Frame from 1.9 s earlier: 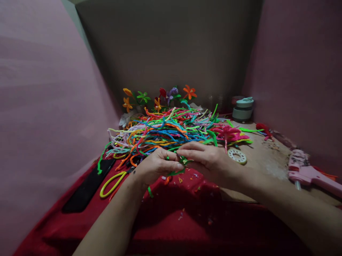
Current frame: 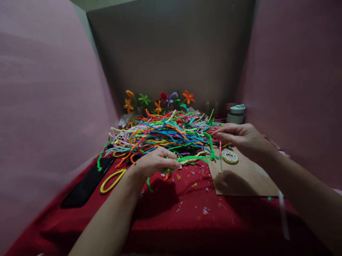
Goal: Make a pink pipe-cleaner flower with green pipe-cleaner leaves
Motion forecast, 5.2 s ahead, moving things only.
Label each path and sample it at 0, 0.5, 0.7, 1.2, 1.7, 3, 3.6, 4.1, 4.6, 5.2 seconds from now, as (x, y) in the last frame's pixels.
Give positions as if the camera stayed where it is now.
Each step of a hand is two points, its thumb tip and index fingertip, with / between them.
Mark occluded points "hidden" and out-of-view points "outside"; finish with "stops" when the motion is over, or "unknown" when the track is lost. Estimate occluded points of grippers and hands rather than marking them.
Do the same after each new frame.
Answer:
green pipe-cleaner bunch (leaf): (191, 159) (184, 159) (184, 155) (181, 154) (190, 142) (187, 141) (193, 143) (193, 145) stops
left hand: (182, 166)/(169, 171) (173, 138)/(176, 140) (159, 128)/(162, 128) (150, 124)/(154, 122) (169, 139)/(167, 135) (184, 130)/(182, 136) (192, 140)/(188, 146) (192, 141)/(187, 148) (188, 138)/(187, 149) (189, 146)/(189, 147)
right hand: (212, 137)/(209, 138) (191, 159)/(193, 168) (192, 156)/(197, 166) (186, 158)/(180, 161) (195, 146)/(191, 151) (187, 144)/(189, 148) (192, 144)/(193, 151) stops

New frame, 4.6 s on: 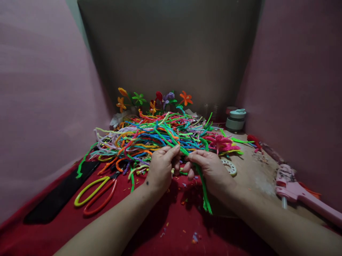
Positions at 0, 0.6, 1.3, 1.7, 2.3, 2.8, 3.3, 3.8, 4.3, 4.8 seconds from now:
green pipe-cleaner bunch (leaf): (185, 152) (185, 155) (184, 158) (183, 160) (182, 163) (184, 159) (184, 157) (184, 155) (183, 157) (179, 160)
left hand: (181, 146)/(179, 159) (182, 155)/(182, 157) (182, 159)/(186, 162) (181, 164)/(182, 168) (181, 158)/(178, 163) (183, 163)/(179, 171) (188, 162)/(182, 165) (179, 154)/(181, 157) (180, 153)/(179, 158) (177, 152)/(174, 157)
right hand: (188, 156)/(189, 164) (186, 157)/(187, 164) (185, 160)/(189, 166) (188, 165)/(186, 173) (189, 166)/(186, 172) (189, 167)/(188, 176) (189, 166)/(185, 171) (185, 161)/(186, 169) (183, 162)/(184, 170) (181, 174)/(181, 175)

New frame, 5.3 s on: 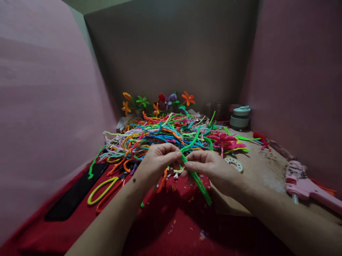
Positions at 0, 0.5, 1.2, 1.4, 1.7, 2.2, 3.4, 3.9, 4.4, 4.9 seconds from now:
green pipe-cleaner bunch (leaf): (186, 161) (188, 159) (188, 159) (188, 159) (188, 158) (188, 158) (185, 169) (192, 176) stops
left hand: (183, 153)/(182, 159) (183, 153)/(184, 162) (185, 158)/(186, 159) (186, 159)/(186, 159) (186, 158)/(184, 160) (185, 157)/(186, 161) (184, 159)/(180, 162) (188, 160)/(185, 164) (188, 159)/(187, 161) (185, 157)/(185, 160)
right hand: (184, 165)/(184, 168) (187, 160)/(191, 166) (187, 160)/(190, 166) (186, 160)/(190, 166) (186, 160)/(189, 167) (185, 161)/(187, 166) (189, 160)/(186, 156) (187, 163)/(188, 169) (188, 165)/(191, 169) (185, 166)/(185, 169)

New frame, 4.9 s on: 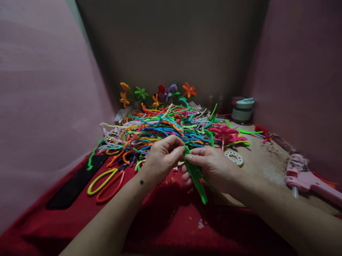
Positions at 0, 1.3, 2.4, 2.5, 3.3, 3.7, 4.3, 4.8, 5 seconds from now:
green pipe-cleaner bunch (leaf): (192, 169) (186, 158) (182, 152) (182, 151) (179, 146) (180, 146) (191, 165) (191, 157) (189, 158)
left hand: (185, 149)/(185, 152) (181, 142)/(177, 149) (177, 137)/(172, 145) (177, 136)/(173, 144) (184, 144)/(177, 156) unknown
right hand: (184, 157)/(184, 161) (184, 162)/(184, 168) (185, 161)/(185, 168) (185, 159)/(185, 167) (184, 158)/(183, 166) (189, 158)/(189, 164) (195, 172)/(201, 177) (195, 148)/(196, 155) (192, 158)/(191, 161)

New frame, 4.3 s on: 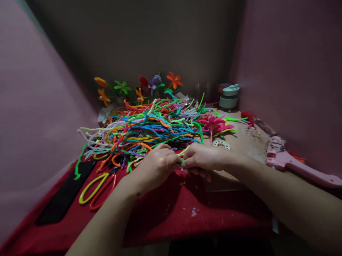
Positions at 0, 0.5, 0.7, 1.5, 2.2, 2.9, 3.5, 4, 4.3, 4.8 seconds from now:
green pipe-cleaner bunch (leaf): (181, 161) (180, 154) (178, 155) (175, 149) (180, 159) (188, 156) (177, 150) (181, 155) (183, 163) (167, 135)
left hand: (180, 164)/(180, 167) (175, 158)/(176, 160) (176, 158)/(176, 160) (180, 149)/(179, 152) (179, 163)/(182, 166) (183, 157)/(185, 160) (179, 151)/(179, 154) (181, 159)/(182, 164) (180, 163)/(182, 168) (163, 136)/(158, 131)
right hand: (185, 168)/(190, 172) (182, 145)/(184, 152) (181, 155)/(181, 158) (181, 156)/(185, 161) (183, 159)/(186, 163) (189, 160)/(191, 160) (186, 155)/(180, 151) (183, 153)/(187, 160) (185, 168)/(191, 175) (179, 150)/(186, 162)

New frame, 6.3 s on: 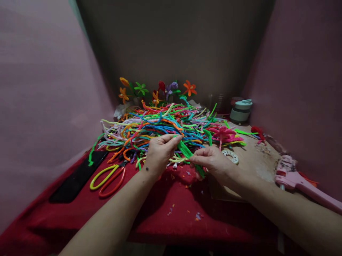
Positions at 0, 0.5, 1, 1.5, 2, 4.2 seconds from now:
green pipe-cleaner bunch (leaf): (187, 153) (185, 148) (186, 145) (205, 131) (207, 144) (204, 142)
left hand: (182, 139)/(181, 146) (181, 136)/(180, 139) (192, 144)/(187, 153) (190, 146)/(190, 148) (157, 123)/(159, 125) (31, 86)/(35, 84)
right hand: (188, 160)/(193, 168) (190, 159)/(193, 168) (190, 159)/(193, 167) (209, 144)/(204, 138) (208, 136)/(205, 139) (147, 155)/(140, 149)

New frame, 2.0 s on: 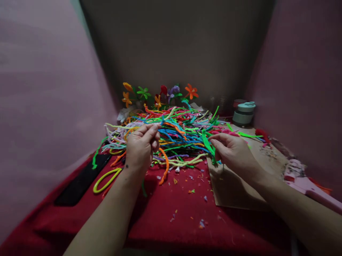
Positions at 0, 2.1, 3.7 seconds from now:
single green pipe cleaner: hidden (44, 76) (174, 159)
left hand: (159, 127)/(161, 128) (41, 93)/(45, 91) (134, 160)/(130, 166)
right hand: (211, 140)/(208, 143) (149, 158)/(142, 152) (214, 135)/(218, 134)

